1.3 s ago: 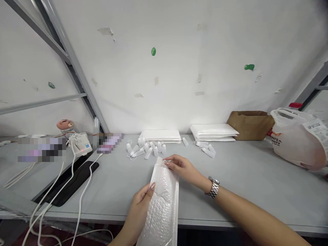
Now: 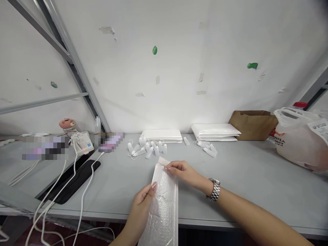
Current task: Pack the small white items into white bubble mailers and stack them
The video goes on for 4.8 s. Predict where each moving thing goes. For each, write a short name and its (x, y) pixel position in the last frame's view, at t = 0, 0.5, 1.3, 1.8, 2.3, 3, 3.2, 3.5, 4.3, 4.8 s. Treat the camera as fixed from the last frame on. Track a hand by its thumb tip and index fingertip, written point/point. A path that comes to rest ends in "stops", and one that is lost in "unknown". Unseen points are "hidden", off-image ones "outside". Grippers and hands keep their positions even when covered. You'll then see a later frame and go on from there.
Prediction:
white bubble mailer: (162, 204) (163, 205) (165, 206) (164, 206) (222, 109) (217, 125) stops
white bubble mailer: (162, 133) (162, 133) (162, 133) (162, 133) (162, 133) (162, 133) (162, 133) (160, 132) (153, 189) (166, 198)
small white plastic bottle: (210, 152) (210, 152) (210, 152) (210, 152) (210, 152) (210, 152) (210, 152) (210, 152) (210, 152) (204, 149)
left hand: (159, 183)/(164, 187) (160, 184)/(165, 184) (164, 187)/(164, 186) (166, 188)/(164, 186) (153, 179)/(156, 173) (152, 180)/(156, 174) (153, 180)/(157, 175) (151, 181)/(156, 176) (139, 173)/(140, 169) (158, 182)/(160, 182)
right hand: (166, 167)/(164, 174) (163, 177)/(168, 183) (169, 166)/(163, 167) (167, 174)/(167, 172) (244, 100)/(242, 101) (198, 128)/(200, 128) (187, 131)/(189, 129) (176, 136)/(176, 136) (183, 187)/(187, 194) (206, 151)/(204, 147)

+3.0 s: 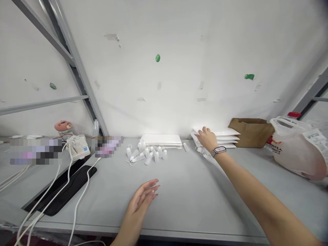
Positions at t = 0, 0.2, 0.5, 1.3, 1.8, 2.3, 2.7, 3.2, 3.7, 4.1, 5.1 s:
white bubble mailer: (161, 138) (161, 138) (161, 138) (154, 200) (169, 210) (175, 218) (174, 219) (171, 220) (172, 221) (170, 221) (157, 210)
small white plastic bottle: (210, 159) (210, 159) (210, 159) (210, 159) (205, 157) (172, 174) (174, 186) (175, 171) (175, 171) (174, 178) hidden
left hand: (153, 189)/(156, 182) (154, 189)/(157, 184) (152, 191)/(157, 184) (139, 182)/(140, 176) (159, 191)/(161, 191) (170, 200)/(172, 202) (170, 200)/(171, 210) (167, 197)/(162, 213) (167, 197)/(166, 210) (164, 194)/(170, 193) (148, 184)/(151, 182)
right hand: (198, 134)/(200, 134) (187, 137)/(189, 135) (176, 142)/(176, 141) (185, 198)/(189, 205) (206, 159)/(204, 153) (175, 168)/(174, 164) (174, 178)/(172, 176) (178, 165)/(177, 166) (178, 164)/(177, 164) (172, 176)/(170, 169) (162, 150)/(165, 151)

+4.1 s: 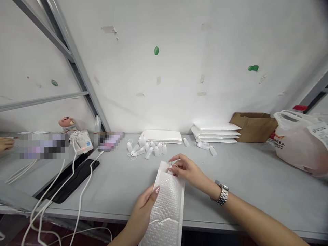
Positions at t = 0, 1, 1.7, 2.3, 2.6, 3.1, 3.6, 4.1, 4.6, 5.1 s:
white bubble mailer: (165, 208) (155, 199) (153, 201) (155, 198) (157, 196) (164, 203) (162, 204) (161, 207) (222, 115) (221, 124)
small white plastic bottle: (164, 148) (163, 147) (156, 164) hidden hidden hidden hidden hidden hidden hidden
small white plastic bottle: (160, 148) (160, 148) (160, 148) (150, 150) (158, 153) (166, 169) hidden hidden hidden hidden
left hand: (161, 185)/(168, 185) (147, 176)/(151, 175) (147, 177)/(152, 171) (147, 177)/(150, 175) (148, 178)/(150, 176) (156, 182)/(160, 179) (155, 182)/(159, 183) (154, 182)/(161, 188) (148, 178)/(153, 174) (147, 177)/(152, 174)
right hand: (169, 168)/(169, 162) (162, 144)/(164, 145) (155, 161)/(158, 167) (152, 143)/(153, 146) (163, 149)/(159, 151) (165, 162)/(167, 163) (178, 147)/(173, 151) (168, 176)/(173, 180) (242, 106)/(243, 110) (199, 127)/(199, 125)

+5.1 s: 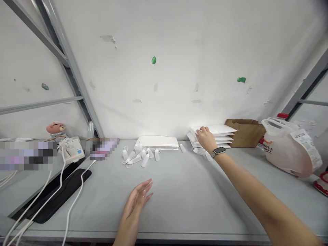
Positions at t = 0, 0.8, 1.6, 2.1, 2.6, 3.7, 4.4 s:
white bubble mailer: (158, 141) (157, 141) (161, 130) (158, 202) (167, 211) (171, 219) (167, 217)
small white plastic bottle: hidden hidden hidden (199, 150) (196, 154) (177, 176) (171, 173)
left hand: (144, 188)/(149, 183) (142, 187)/(148, 183) (140, 186)/(144, 175) (154, 191)/(151, 189) (164, 201)/(162, 198) (168, 208)/(169, 192) (159, 196)/(165, 189)
right hand: (194, 133)/(195, 131) (172, 145)/(170, 141) (178, 146)/(180, 154) (195, 152)/(194, 153) (195, 155)/(192, 153) (175, 171)/(174, 172) (170, 166)/(173, 166)

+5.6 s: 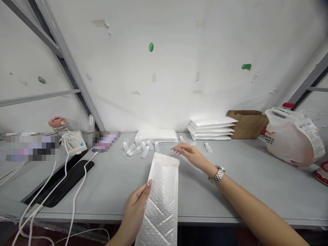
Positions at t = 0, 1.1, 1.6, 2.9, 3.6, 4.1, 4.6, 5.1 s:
small white plastic bottle: (193, 143) (170, 161) (166, 166) hidden hidden hidden hidden hidden
small white plastic bottle: (208, 148) (208, 148) (208, 148) (182, 155) (167, 163) (172, 163) (172, 159) (171, 167)
left hand: (154, 182)/(159, 184) (155, 183)/(162, 186) (154, 181)/(159, 182) (153, 181)/(158, 181) (157, 183)/(164, 188) (157, 183)/(164, 188) (158, 185)/(163, 191) (157, 184)/(163, 185)
right hand: (178, 151)/(173, 152) (169, 165)/(166, 153) (165, 166)/(166, 169) (182, 150)/(177, 145) (168, 166)/(164, 161) (171, 161)/(169, 154) (172, 157)/(170, 144) (168, 158)/(170, 161)

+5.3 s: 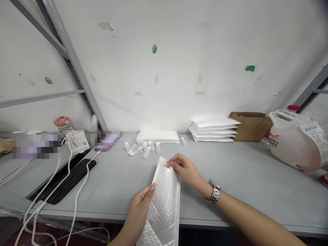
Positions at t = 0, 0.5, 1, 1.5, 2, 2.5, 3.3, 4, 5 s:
white bubble mailer: (163, 204) (162, 204) (165, 203) (163, 204) (161, 206) (159, 203) (220, 118) (216, 119) (216, 119)
white bubble mailer: (160, 135) (160, 135) (160, 135) (160, 135) (160, 135) (160, 135) (160, 135) (157, 134) (142, 183)
left hand: (157, 184)/(164, 188) (156, 183)/(162, 190) (158, 185)/(162, 189) (154, 182)/(160, 185) (153, 181)/(159, 181) (153, 182)/(157, 182) (149, 178)/(155, 174) (146, 178)/(154, 175) (140, 171)/(138, 166)
right hand: (168, 161)/(170, 165) (168, 166)/(177, 175) (174, 162)/(176, 169) (172, 161)/(170, 166) (165, 176)/(160, 165) (167, 170)/(166, 174) (201, 122)/(198, 123) (172, 139)/(172, 136) (170, 164)/(174, 173)

